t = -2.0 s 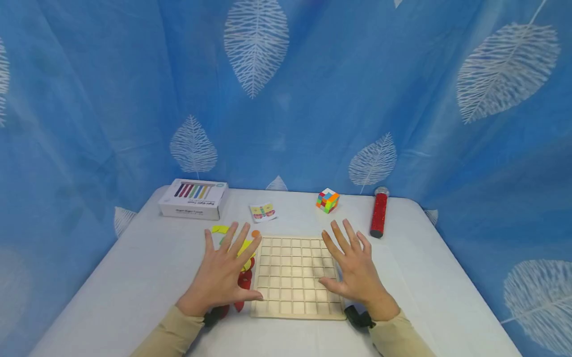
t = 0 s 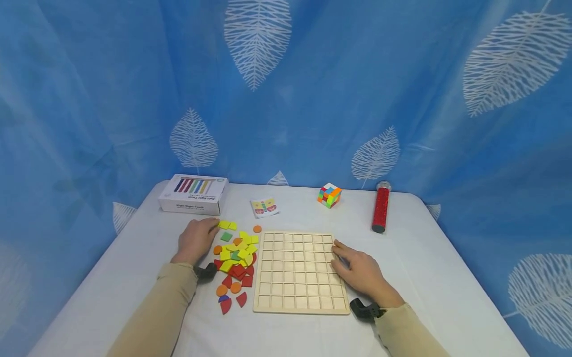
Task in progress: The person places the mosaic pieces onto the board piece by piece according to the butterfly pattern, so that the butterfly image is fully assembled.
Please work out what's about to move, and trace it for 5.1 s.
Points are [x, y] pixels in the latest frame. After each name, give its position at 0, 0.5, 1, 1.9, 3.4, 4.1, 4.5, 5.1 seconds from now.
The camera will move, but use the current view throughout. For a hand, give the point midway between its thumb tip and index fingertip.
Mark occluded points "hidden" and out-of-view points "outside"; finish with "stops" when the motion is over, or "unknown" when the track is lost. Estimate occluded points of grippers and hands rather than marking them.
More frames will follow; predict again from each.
yellow mosaic tile: [216, 225] [214, 226] [215, 223] [263, 240] [268, 247] stops
left hand: [219, 226] [215, 227] [216, 224] [264, 240] [268, 249] [233, 223] [223, 225] [226, 228]

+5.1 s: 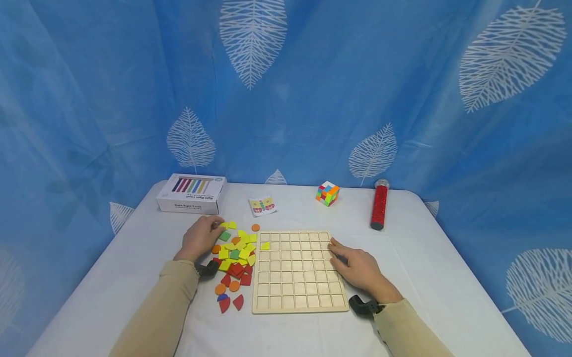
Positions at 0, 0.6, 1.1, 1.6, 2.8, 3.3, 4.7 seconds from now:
yellow mosaic tile: [224, 225] [224, 225] [269, 235] [276, 242] stops
left hand: [224, 227] [222, 223] [269, 233] [275, 240] [275, 245] [260, 228] [233, 224]

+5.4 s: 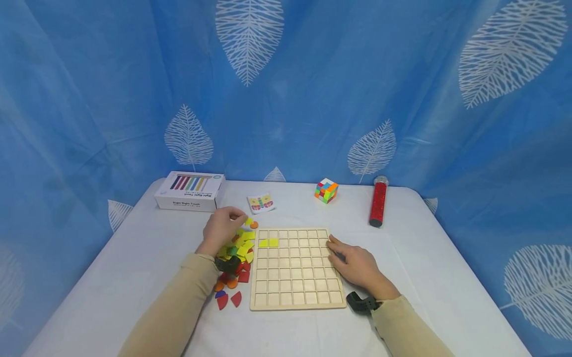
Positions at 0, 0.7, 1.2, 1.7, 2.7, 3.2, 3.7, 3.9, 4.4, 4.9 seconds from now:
yellow mosaic tile: [248, 222] [282, 239] stops
orange round mosaic piece: [255, 225] [255, 225] [255, 225] [255, 225] [255, 225] [253, 225] [254, 224] [258, 223] [285, 236] [295, 242]
left hand: [247, 219] [281, 236] [282, 240] [282, 242] [256, 226] [254, 226] [254, 224] [258, 223] [287, 235] [295, 240]

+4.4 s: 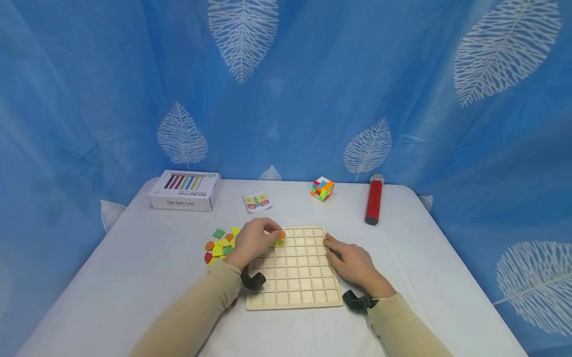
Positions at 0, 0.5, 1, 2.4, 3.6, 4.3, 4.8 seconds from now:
orange round mosaic piece: [282, 235] [291, 241] stops
yellow mosaic tile: [236, 231] [236, 231] [236, 231] [235, 229] [233, 224] [263, 227] [292, 233]
left hand: [283, 234] [292, 239] [291, 242] [235, 228] [232, 222] [261, 228] [291, 237]

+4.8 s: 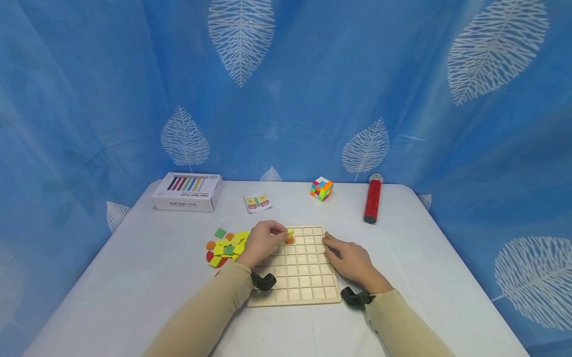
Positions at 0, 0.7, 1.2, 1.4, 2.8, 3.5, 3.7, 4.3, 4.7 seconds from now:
yellow mosaic tile: [290, 232] [301, 239] stops
yellow mosaic tile: hidden [220, 249] [220, 249] [220, 249] [218, 248] [218, 248] [218, 247] [241, 240] [284, 234]
left hand: [290, 235] [300, 238] [301, 242] [301, 240] [217, 251] [215, 247] [214, 246] [240, 238] [282, 232]

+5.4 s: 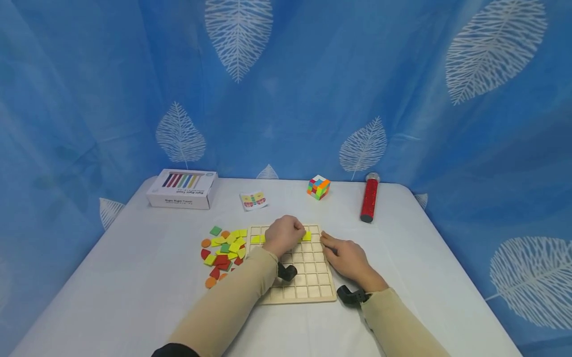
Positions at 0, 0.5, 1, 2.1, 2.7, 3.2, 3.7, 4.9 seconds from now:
yellow mosaic tile: [218, 241] [218, 241] [218, 241] [218, 241] [218, 231] [224, 233] [225, 233] [316, 236]
left hand: [303, 234] [304, 235] [239, 231] [222, 242] [216, 233] [222, 233] [224, 233] [319, 234]

